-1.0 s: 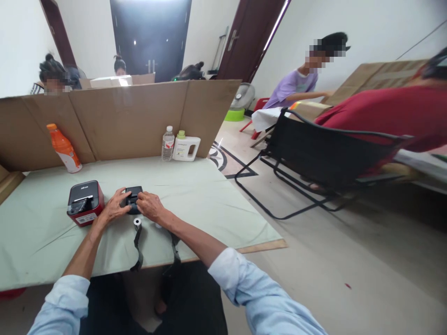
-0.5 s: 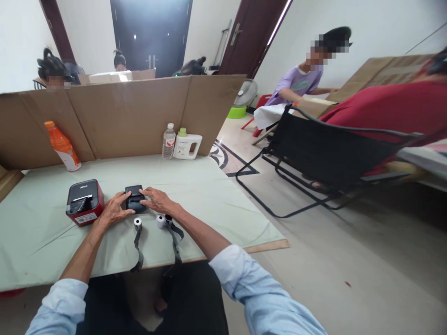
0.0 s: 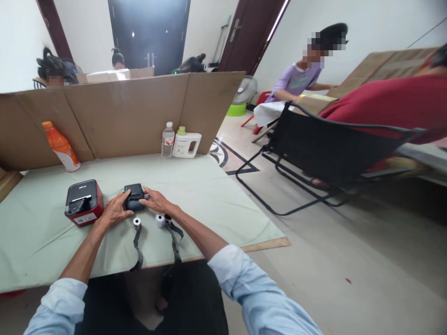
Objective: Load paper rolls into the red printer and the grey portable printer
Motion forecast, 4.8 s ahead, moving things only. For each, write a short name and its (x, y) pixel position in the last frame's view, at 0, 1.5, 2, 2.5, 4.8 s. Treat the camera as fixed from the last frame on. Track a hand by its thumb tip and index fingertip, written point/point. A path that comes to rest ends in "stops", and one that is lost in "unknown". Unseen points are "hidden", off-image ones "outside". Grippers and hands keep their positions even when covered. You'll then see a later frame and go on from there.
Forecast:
red and black printer: (84, 203) (84, 203) (98, 203) (134, 198) (135, 200)
grey portable printer: (134, 197) (177, 194) stops
left hand: (132, 212)/(130, 191) (68, 193)/(60, 187) (89, 202)/(92, 201) (124, 199)/(127, 194) (121, 218)/(124, 210)
right hand: (138, 201)/(137, 189) (144, 190)/(144, 183) (100, 197)/(103, 206) (142, 195)/(140, 201) unknown

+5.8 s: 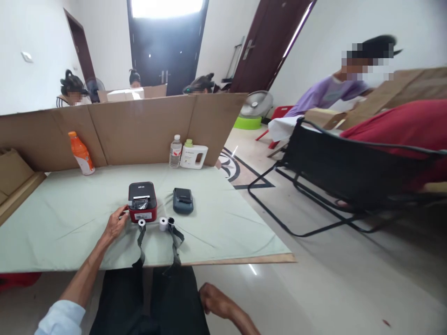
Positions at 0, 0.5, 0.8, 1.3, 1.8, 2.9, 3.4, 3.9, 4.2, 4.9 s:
red and black printer: (142, 202) (134, 205) (137, 205) (141, 200) (143, 197) (146, 193) stops
paper roll with long dark tail: hidden hidden hidden (142, 203) (142, 203) (140, 186) (154, 194) (185, 212) (178, 219) (168, 220)
left hand: (129, 212)/(131, 205) (131, 208)/(131, 198) (130, 211)/(132, 203) (133, 214)/(132, 203) (132, 212)/(131, 198) (138, 197)/(140, 198) (152, 195)/(155, 197) (185, 218)/(188, 219) (174, 225)/(180, 216) (157, 228)/(165, 219)
right hand: (189, 292)/(191, 300) (149, 201)/(146, 195) (150, 210)/(149, 193) (149, 214)/(151, 195) (150, 213)/(149, 194) (141, 181)/(143, 186) (165, 200)/(162, 188) (189, 221)/(188, 204) (181, 230)/(178, 221) (170, 230)/(168, 221)

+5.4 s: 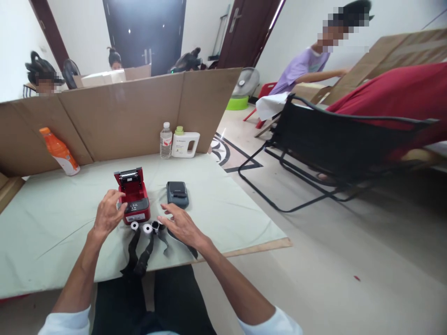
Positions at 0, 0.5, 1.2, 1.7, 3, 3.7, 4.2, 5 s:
paper roll with dark tail: (135, 227) (135, 227) (133, 233) (125, 210) (133, 198) (132, 196) (134, 198) (133, 204)
left hand: (124, 203)/(127, 197) (121, 213)/(124, 210) (128, 234)/(138, 229) (121, 213)/(124, 204) (131, 196)/(134, 194) (128, 194)/(130, 188) (129, 195)/(132, 192) (122, 187)/(119, 172)
right hand: (160, 217)/(157, 206) (155, 216)/(152, 209) (152, 227)/(144, 225) (131, 231)/(133, 207) (137, 210)/(134, 207) (137, 212)/(133, 209) (137, 211)/(135, 207) (140, 229)/(133, 215)

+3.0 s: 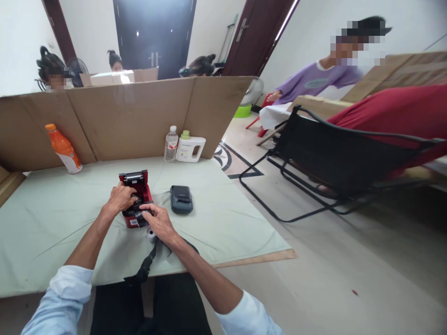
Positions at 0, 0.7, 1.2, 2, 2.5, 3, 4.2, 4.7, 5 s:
red and black printer: (138, 200) (138, 200) (138, 200) (137, 203) (138, 204) (137, 203) (88, 207) stops
left hand: (135, 197)/(138, 195) (132, 195)/(133, 189) (133, 196)/(135, 193) (127, 188)/(124, 172) (127, 222)/(128, 194) (128, 221)/(126, 199) (85, 223)/(80, 199) (85, 251)/(74, 239) (81, 255)/(71, 243)
right hand: (141, 212)/(138, 209) (141, 215)/(137, 211) (142, 213)/(139, 209) (144, 232)/(136, 217) (143, 232)/(137, 220) (145, 212)/(144, 198) (91, 224)/(93, 212) (154, 208)/(151, 195) (203, 237)/(204, 222)

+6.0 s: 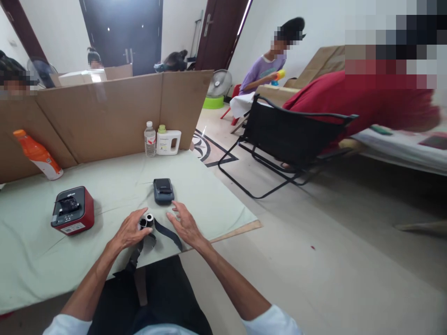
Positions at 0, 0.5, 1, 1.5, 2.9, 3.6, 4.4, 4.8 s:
grey portable printer: (163, 191) (163, 191) (137, 191) (125, 199) stops
left hand: (149, 230)/(149, 210) (157, 206)/(159, 197) (132, 208)/(132, 194) (122, 213)/(118, 199) (117, 197)/(115, 199) (117, 198)/(115, 198) (118, 199)/(116, 197) (118, 196)/(119, 189)
right hand: (168, 213)/(170, 201) (169, 203)/(170, 189) (145, 204)/(144, 189) (137, 207)/(133, 197) (132, 212)/(131, 196) stops

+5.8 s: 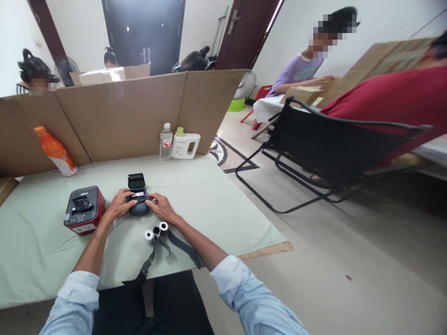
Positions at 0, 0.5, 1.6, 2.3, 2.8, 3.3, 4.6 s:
thin black-core roll: (156, 232) (156, 232) (156, 232) (156, 232) (156, 232) (156, 232) (149, 219)
small paper roll with grey tail: (139, 195) (139, 194) (136, 189) (151, 186) (178, 222) stops
left hand: (136, 203)/(136, 195) (135, 194)/(135, 197) (134, 190)/(137, 190) (148, 189)/(153, 187) (169, 220)/(181, 223) (156, 218)/(165, 214) (146, 220)/(154, 213)
right hand: (147, 202)/(146, 198) (145, 199)/(143, 192) (138, 190)/(136, 187) (159, 185)/(157, 186) (192, 234)/(190, 237) (188, 243)/(185, 248) (177, 222)/(174, 216)

